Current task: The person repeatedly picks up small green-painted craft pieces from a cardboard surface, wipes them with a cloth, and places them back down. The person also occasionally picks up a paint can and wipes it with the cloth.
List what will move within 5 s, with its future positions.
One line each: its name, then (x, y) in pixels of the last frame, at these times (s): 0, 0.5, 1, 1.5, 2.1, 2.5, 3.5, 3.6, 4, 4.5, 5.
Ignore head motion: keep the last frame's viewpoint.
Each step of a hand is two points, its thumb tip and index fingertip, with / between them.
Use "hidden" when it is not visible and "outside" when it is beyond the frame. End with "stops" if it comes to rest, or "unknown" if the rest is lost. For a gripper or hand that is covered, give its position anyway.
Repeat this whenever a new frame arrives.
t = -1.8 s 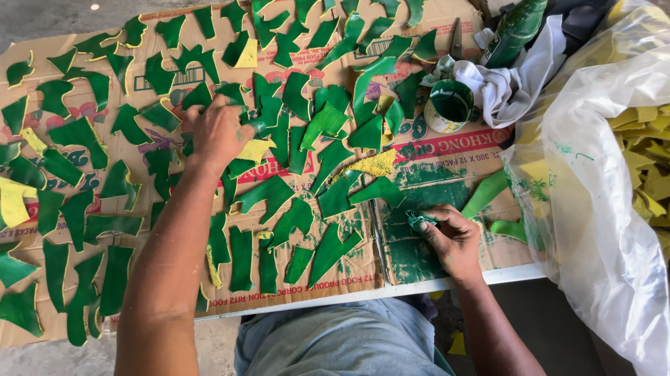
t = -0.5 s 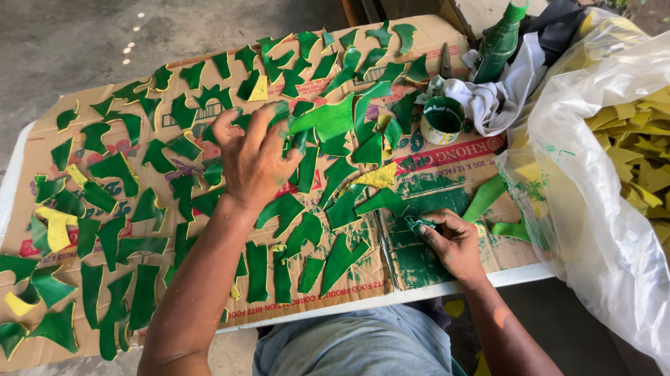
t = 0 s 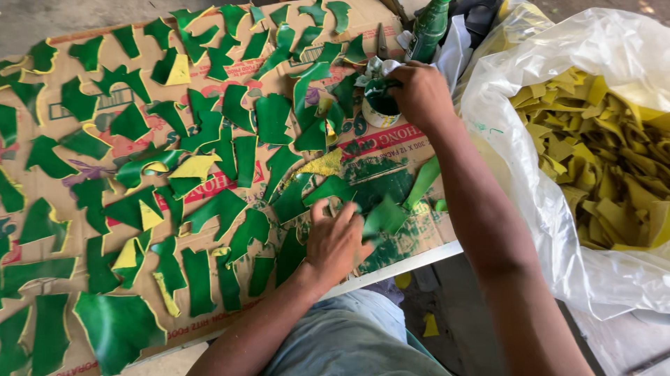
small green-stained cloth wad: (389, 82) (380, 92) (379, 223) (363, 240) (369, 223) (380, 223) (383, 232) (381, 228) (415, 205) (407, 186) (373, 235)
green angular piece with a tail: (384, 217) (375, 225) (369, 217) (372, 216) (369, 217) (369, 221) (373, 224) (368, 225) (373, 230) (373, 225) (368, 220)
left hand: (371, 245)/(356, 229) (347, 258)/(343, 247) (342, 254)/(340, 247) (339, 256)/(338, 217) (345, 256)/(343, 246) (348, 254)/(344, 248) (341, 256)/(337, 251) stops
right hand: (391, 88)/(388, 78) (383, 97)/(381, 86) (385, 231)/(380, 217) (371, 248)/(362, 237) (377, 228)/(373, 218) (383, 231)/(380, 218) (391, 234)/(389, 224) (389, 236)/(386, 226) (406, 206)/(409, 199) (406, 189)/(406, 181) (371, 240)/(369, 228)

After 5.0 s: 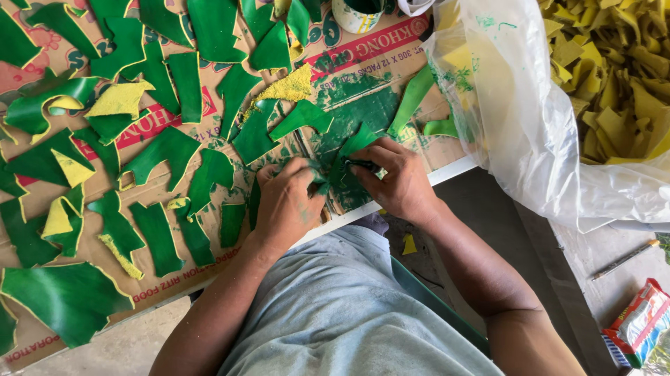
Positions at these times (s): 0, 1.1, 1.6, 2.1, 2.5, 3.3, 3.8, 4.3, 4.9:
small green-stained cloth wad: (359, 165) (329, 174) (348, 171) (408, 99) (414, 128) (368, 140) (349, 150) (341, 156) (360, 144)
green angular piece with a tail: (352, 147) (355, 142) (353, 144) (350, 150) (359, 162) outside outside outside outside
left hand: (324, 192)/(319, 184) (321, 190)/(313, 187) (321, 191)/(314, 185) (317, 190)/(311, 185) (346, 203)/(330, 185) outside outside (142, 286)/(118, 269) (182, 323)/(161, 322)
right hand: (357, 171)/(354, 157) (337, 179)/(338, 169) (351, 177)/(350, 166) (405, 101)/(407, 88) (420, 136)/(423, 129) (374, 143)/(375, 136) (357, 152)/(357, 146) (348, 153)/(348, 145) (369, 146)/(371, 140)

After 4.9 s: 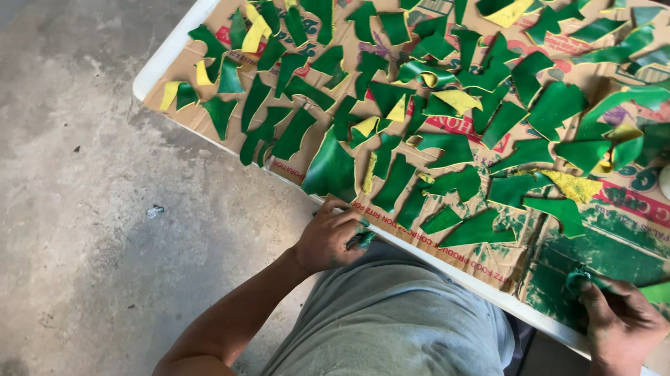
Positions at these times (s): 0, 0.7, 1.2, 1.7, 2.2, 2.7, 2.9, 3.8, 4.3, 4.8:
small green-stained cloth wad: (579, 282) (561, 298) (562, 300) (571, 297) (565, 299) (565, 302) (580, 303) outside (581, 236) (593, 241)
green notched, tapered piece: (559, 211) (559, 211) (559, 211) (564, 227) (596, 238) (596, 238) (596, 238) (586, 232) (572, 231) (583, 234)
rough yellow-backed triangular piece: (575, 186) (575, 186) (575, 186) (575, 186) (550, 177) (535, 166) (539, 171) stops
left hand: (359, 245)/(356, 232) (439, 239)/(444, 226) (522, 219)/(533, 192) (515, 239)/(514, 221) (531, 175)/(566, 164) (528, 168)/(557, 155) (536, 208)/(549, 192) (517, 251)/(524, 239) (516, 241)/(528, 236) (517, 238)/(527, 233)
right hand: (587, 291)/(595, 290) (562, 303)/(570, 300) (570, 306)/(577, 301) (572, 305)/(577, 300) (567, 309)/(573, 305) (566, 309)/(575, 304) (585, 308)/(590, 304) outside (591, 241)/(597, 230) (592, 250)/(602, 242)

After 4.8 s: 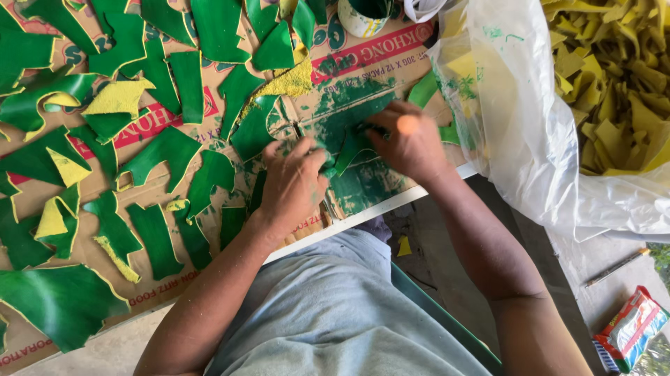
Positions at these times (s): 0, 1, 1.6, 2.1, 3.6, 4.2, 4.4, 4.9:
small green-stained cloth wad: (365, 128) (366, 149) (352, 163) (394, 134) (382, 120) (386, 125) (371, 148) (345, 157)
green notched, tapered piece: (351, 145) (349, 148) (353, 145) (365, 144) (354, 143) (356, 141) (354, 142) (352, 136)
left hand: (321, 177)/(324, 167) (318, 171)/(318, 120) (321, 173)/(317, 121) (317, 172)/(314, 120) (316, 165)/(311, 124) (314, 167)/(307, 126) (314, 163)/(310, 124) (297, 180)/(291, 142)
right hand: (371, 135)/(370, 123) (365, 156)/(362, 146) (358, 156)/(353, 149) (388, 139)/(389, 129) (371, 129)/(371, 120) (378, 128)/(377, 120) (382, 145)/(383, 134) (343, 163)/(343, 151)

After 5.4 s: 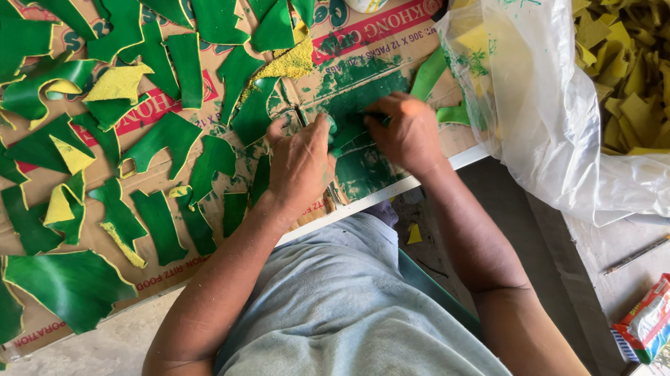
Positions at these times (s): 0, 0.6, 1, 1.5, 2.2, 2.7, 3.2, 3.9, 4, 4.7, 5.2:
small green-stained cloth wad: (370, 118) (417, 100) (367, 121) (412, 80) (366, 130) (388, 81) (373, 100) (434, 84) (437, 81) outside (387, 2)
green notched, tapered piece: (350, 127) (372, 115) (353, 125) (361, 131) (355, 133) (362, 124) (356, 124) (372, 112) (371, 116) (369, 113) (358, 107)
left hand: (327, 152)/(326, 116) (327, 153)/(326, 125) (335, 151)/(329, 124) (331, 153)/(321, 125) (337, 157)/(331, 133) (328, 152)/(328, 106) (332, 156)/(326, 108) (347, 148)/(337, 133) (346, 147)/(337, 137) (334, 155)/(329, 142) (319, 142)/(315, 124)
right hand: (371, 120)/(372, 111) (404, 105)/(407, 97) (370, 124)/(372, 111) (415, 78)/(417, 68) (368, 137)/(368, 125) (392, 88)/(388, 79) (369, 106)/(371, 83) (438, 90)/(435, 76) (443, 76)/(436, 67) outside (397, 9)/outside

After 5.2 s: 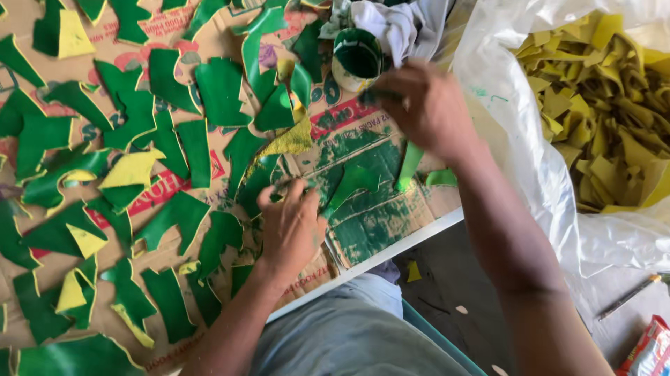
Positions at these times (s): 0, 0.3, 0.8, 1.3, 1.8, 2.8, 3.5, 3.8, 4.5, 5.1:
small green-stained cloth wad: (373, 97) (360, 178) (340, 200) (342, 196) (343, 200) (378, 168) (384, 175) (349, 192) (393, 163) (358, 198)
green notched, tapered piece: (354, 183) (342, 192) (333, 196) (339, 180) (341, 182) (351, 182) (353, 178) (343, 178) (355, 181) (103, 237)
left hand: (320, 215)/(315, 199) (314, 226)/(308, 199) (304, 227)/(302, 203) (317, 209)/(315, 183) (311, 210)/(307, 180) (310, 206)/(307, 176) (314, 200)/(311, 169) (314, 205)/(307, 173) (333, 209)/(323, 201) (120, 250)/(62, 219)
right hand: (382, 102)/(382, 95) (360, 188)/(356, 177) (346, 201)/(341, 195) (348, 204)/(344, 195) (347, 202)/(344, 193) (378, 165)/(374, 158) (385, 175)/(385, 168) (356, 201)/(355, 190) (394, 170)/(396, 154) (364, 202)/(361, 191)

